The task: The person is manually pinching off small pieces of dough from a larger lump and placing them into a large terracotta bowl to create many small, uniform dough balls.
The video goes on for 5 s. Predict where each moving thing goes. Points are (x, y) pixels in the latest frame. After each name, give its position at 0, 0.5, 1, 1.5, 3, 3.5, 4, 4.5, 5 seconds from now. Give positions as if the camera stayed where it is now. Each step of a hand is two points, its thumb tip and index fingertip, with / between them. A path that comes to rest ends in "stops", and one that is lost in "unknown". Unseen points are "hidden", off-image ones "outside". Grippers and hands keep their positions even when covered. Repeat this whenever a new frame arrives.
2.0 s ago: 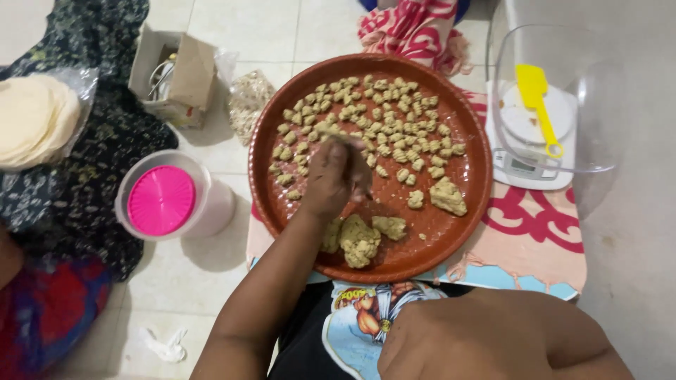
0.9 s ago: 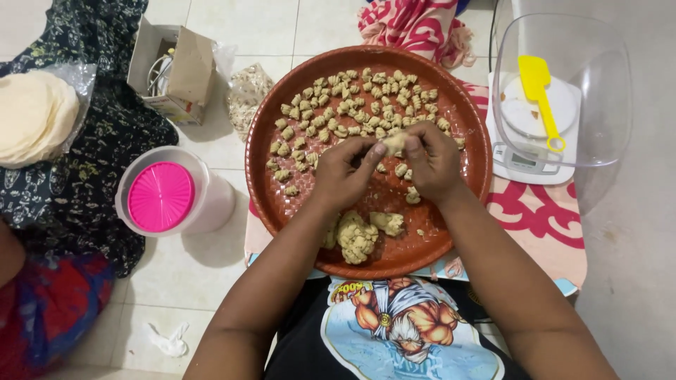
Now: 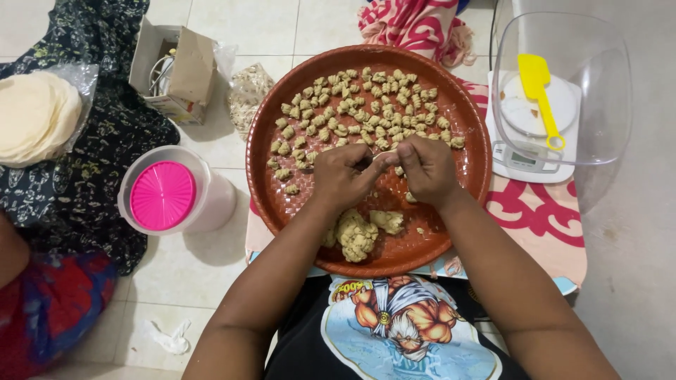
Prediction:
metal fork: hidden hidden hidden hidden (368, 137) (369, 137) (351, 132) (355, 129) (358, 126)
small piece of dough: (389, 156) (390, 158) (403, 153) (404, 152) (382, 125) (383, 124) (361, 116) (377, 105) (373, 110)
left hand: (388, 157)/(364, 172) (390, 158)/(366, 171) (388, 167)/(384, 168) (389, 163)/(370, 173) (367, 139)/(366, 149) (365, 141)/(361, 152) (345, 135)/(359, 143) (354, 147)/(362, 127) (349, 137)/(358, 119)
right hand: (402, 142)/(395, 164) (407, 141)/(400, 165) (427, 134)/(412, 153) (428, 132)/(414, 154) (382, 167)/(390, 180) (391, 152)/(402, 170) (378, 160)/(380, 132) (376, 147)/(344, 136) (386, 130)/(354, 119)

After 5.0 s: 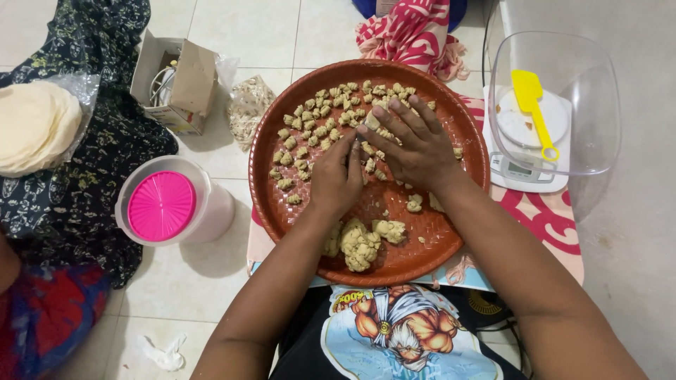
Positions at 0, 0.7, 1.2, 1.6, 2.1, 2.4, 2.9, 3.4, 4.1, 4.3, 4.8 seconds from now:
metal fork: (360, 134) (367, 136) (366, 135) (365, 135) (364, 134) (365, 132) (364, 133) (366, 133) (368, 135) (368, 134) (373, 139)
small piece of dough: (375, 119) (381, 119) (383, 113) (382, 113) (380, 112) (380, 113) (379, 113) (381, 112) (385, 110) (386, 109) (398, 113)
left hand: (351, 145)/(360, 127) (359, 148)/(364, 135) (359, 149)/(364, 134) (358, 149)/(363, 137) (356, 148)/(359, 134) (354, 147)/(358, 134) (354, 148)/(360, 136) (353, 148)/(359, 137) (355, 148)/(361, 136) (354, 148)/(360, 136) (359, 154)/(367, 140)
right hand: (387, 138)/(357, 127) (391, 135)/(366, 123) (384, 146)/(361, 131) (382, 145)/(360, 131) (388, 138)/(364, 121) (391, 134)/(367, 115) (392, 136)/(368, 118) (393, 137)/(365, 112) (395, 135)/(382, 97) (396, 134)/(387, 94) (404, 127)/(394, 97)

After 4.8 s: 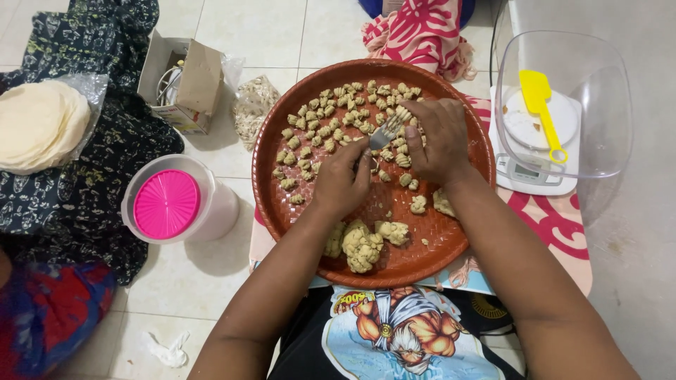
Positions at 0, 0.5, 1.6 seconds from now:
metal fork: (378, 139) (367, 136) (367, 148)
right hand: (410, 128)/(400, 97) (409, 126)/(404, 106) (385, 153)/(385, 134)

